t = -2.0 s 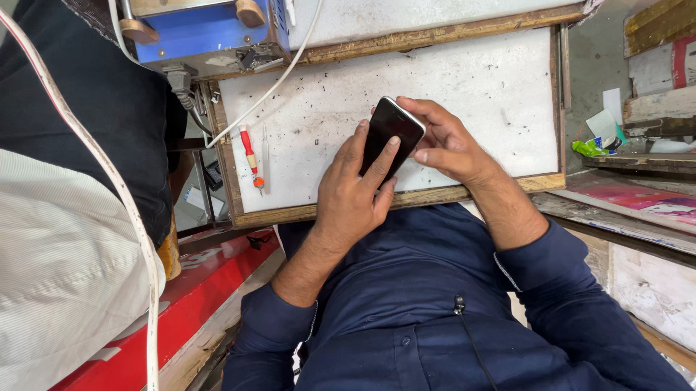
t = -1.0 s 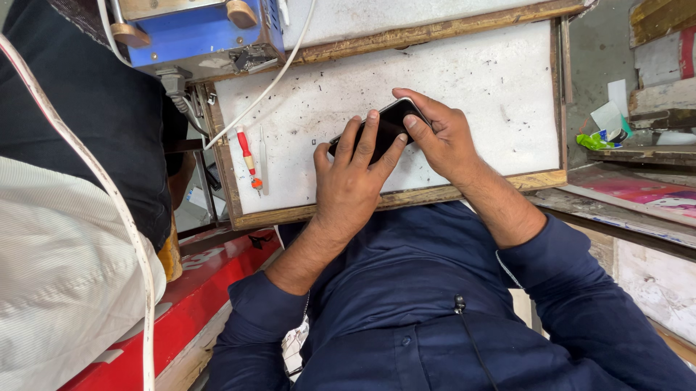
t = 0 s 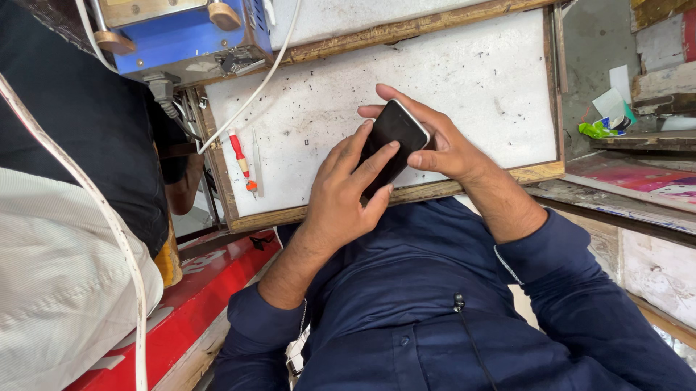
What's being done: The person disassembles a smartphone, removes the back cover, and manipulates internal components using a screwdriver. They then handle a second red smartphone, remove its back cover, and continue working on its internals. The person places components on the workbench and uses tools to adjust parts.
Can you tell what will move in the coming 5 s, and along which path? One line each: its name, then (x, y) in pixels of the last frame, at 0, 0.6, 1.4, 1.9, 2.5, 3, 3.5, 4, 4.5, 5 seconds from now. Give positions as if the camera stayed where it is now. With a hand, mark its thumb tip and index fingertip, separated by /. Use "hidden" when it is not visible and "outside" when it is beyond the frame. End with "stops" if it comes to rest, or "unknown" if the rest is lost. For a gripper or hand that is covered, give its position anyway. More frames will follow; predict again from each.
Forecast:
silver smartphone body: (390, 141) (392, 150) (366, 136) (364, 138) (368, 143) (370, 145) (377, 99) (374, 144) (370, 145) (369, 149)
black phone screen panel: (390, 141) (392, 150) (370, 136) (364, 138) (371, 145) (374, 124) (377, 101) hidden hidden hidden
left hand: (390, 187)/(396, 143) (388, 192)/(404, 156) (369, 162)/(390, 137) (375, 165)/(391, 142) (361, 155)/(351, 140) (365, 150)/(360, 141) (377, 128)/(368, 123) (357, 149)/(354, 135) (354, 151)/(350, 138) (357, 154)/(352, 144)
right hand: (410, 162)/(381, 90) (419, 183)/(383, 108) (387, 133)/(375, 114) (389, 126)/(376, 118) (387, 140)/(374, 132) (370, 153)/(369, 143) (413, 106)/(402, 102) (371, 154)/(368, 140) (366, 157)/(363, 140) (368, 156)/(363, 145)

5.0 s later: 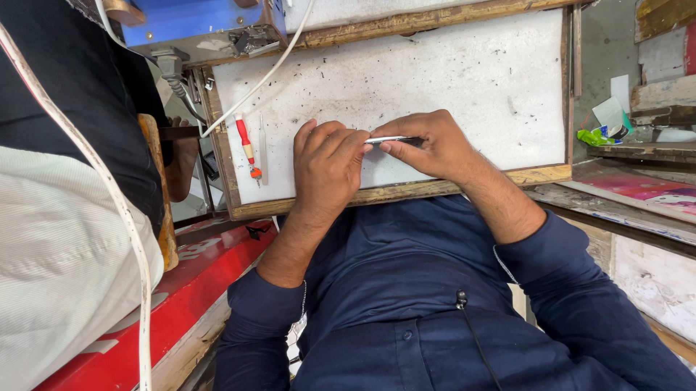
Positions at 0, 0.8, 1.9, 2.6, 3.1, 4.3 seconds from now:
silver smartphone body: (383, 140) (375, 138) (370, 137) (371, 126) (400, 151) (417, 168)
black phone screen panel: hidden (376, 144) (370, 142) (371, 126) (400, 151) hidden
left hand: (371, 145)/(366, 135) (369, 148)/(356, 122) (348, 147)/(338, 142) (339, 136)/(341, 128) (389, 175)/(382, 151) (396, 184)/(401, 165)
right hand: (381, 147)/(376, 136) (398, 138)/(394, 123) (388, 138)/(386, 108) (412, 111)/(408, 83) (397, 117)/(411, 105) (503, 29)/(464, 42)

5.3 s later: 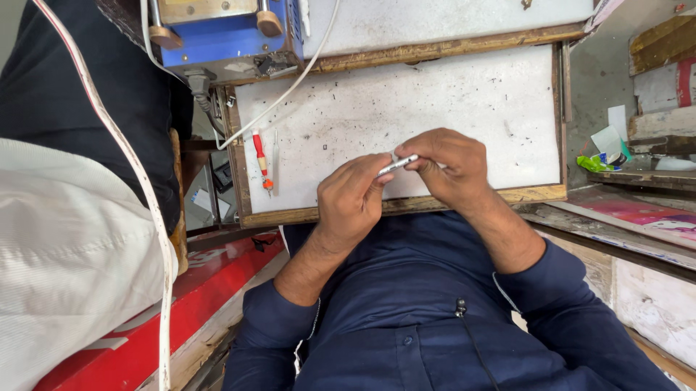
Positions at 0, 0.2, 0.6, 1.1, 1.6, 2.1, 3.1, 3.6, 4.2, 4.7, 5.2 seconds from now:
silver smartphone body: (398, 165) (395, 149) (376, 139) (381, 143) (377, 143) (377, 150) (389, 153) (381, 160) (385, 159) (376, 158) (375, 164)
black phone screen panel: hidden hidden (377, 145) (383, 151) hidden hidden (392, 157) (389, 160) (386, 164) (376, 167) (377, 168)
left hand: (392, 170)/(387, 157) (378, 166)/(384, 138) (365, 150)/(363, 124) (373, 157)/(373, 131) (369, 161)/(364, 143) (370, 183)/(361, 161) (390, 183)/(370, 152) (383, 192)/(362, 162) (386, 190)/(365, 161) (384, 171)/(357, 152) (385, 192)/(357, 161)
right hand: (402, 159)/(403, 149) (404, 143)/(405, 129) (393, 137)/(397, 126) (408, 134)/(398, 129) (394, 150)/(383, 139) (391, 167)/(378, 153) (397, 54)/(400, 19) outside (365, 60)/(347, 37) (390, 173)/(382, 152) (396, 179)/(389, 154)

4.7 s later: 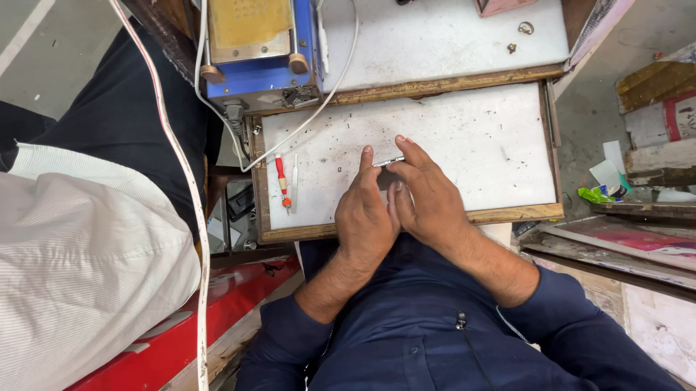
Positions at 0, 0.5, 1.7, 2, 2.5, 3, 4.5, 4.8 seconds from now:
silver smartphone body: (388, 169) (387, 176) (391, 177) (397, 174) (404, 171) (399, 173) (375, 166) (379, 170)
black phone screen panel: (388, 177) (389, 180) (392, 181) (397, 179) (405, 177) (401, 176) (443, 151) (455, 120)
left hand: (395, 182)/(372, 163) (396, 202)/(371, 174) (381, 209)/(369, 179) (394, 192)/(387, 169) (390, 179)/(383, 170) (386, 183)/(371, 167) (348, 181)/(338, 154) (354, 189)/(333, 152)
right hand: (401, 182)/(394, 163) (406, 187)/(400, 165) (409, 179)/(406, 162) (413, 177)/(410, 165) (430, 164)/(426, 160) (423, 172)/(419, 168) (429, 179)/(432, 124) (466, 149)/(467, 98)

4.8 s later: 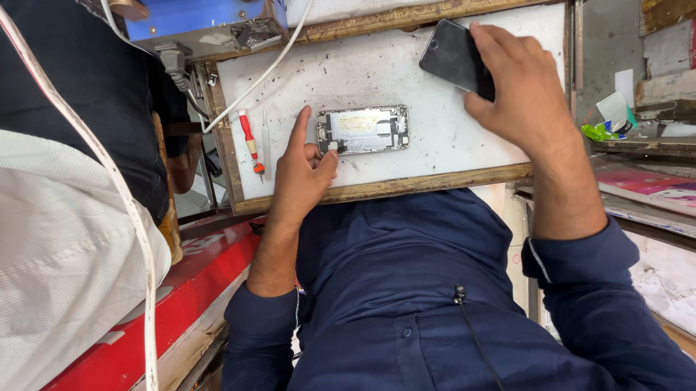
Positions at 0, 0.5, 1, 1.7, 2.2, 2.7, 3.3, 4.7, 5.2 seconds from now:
silver smartphone body: (362, 129) (364, 126) (381, 109) (375, 115) (362, 126) (368, 141) stops
black phone screen panel: (457, 60) (474, 65) stops
left hand: (333, 155)/(305, 108) (330, 145)/(318, 126) (373, 172)/(370, 152) (253, 144)/(234, 126) (337, 153)/(337, 133) (364, 169)/(368, 158) (276, 147)/(273, 138) (232, 105)/(227, 98) (246, 41)/(235, 43)
right hand: (468, 100)/(474, 30) (418, 149)/(417, 123) (392, 163)/(381, 128) (402, 145)/(402, 132) (396, 133)/(396, 121) (401, 127)/(399, 117) (427, 129)/(417, 120) (398, 123)/(398, 118) (403, 121)/(400, 111)

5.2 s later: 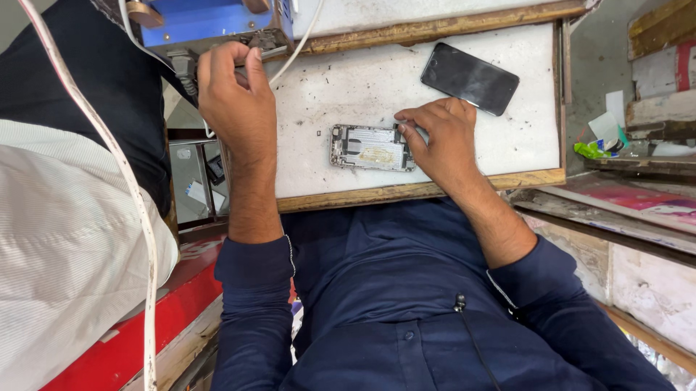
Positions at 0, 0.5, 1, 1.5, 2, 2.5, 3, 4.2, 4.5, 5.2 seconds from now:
silver smartphone body: (372, 148) (373, 148) (373, 147) (389, 150) (393, 150) (393, 151) (393, 150) (389, 150) (394, 151) (380, 150)
left hand: (255, 48)/(245, 50) (247, 67)/(233, 57) (346, 146)/(342, 134) (385, 132)/(386, 123) (387, 135)/(386, 131) (387, 134)/(385, 128) (387, 135)/(387, 129) (386, 133)/(386, 122) (390, 135)/(388, 126) (367, 133)/(367, 121)

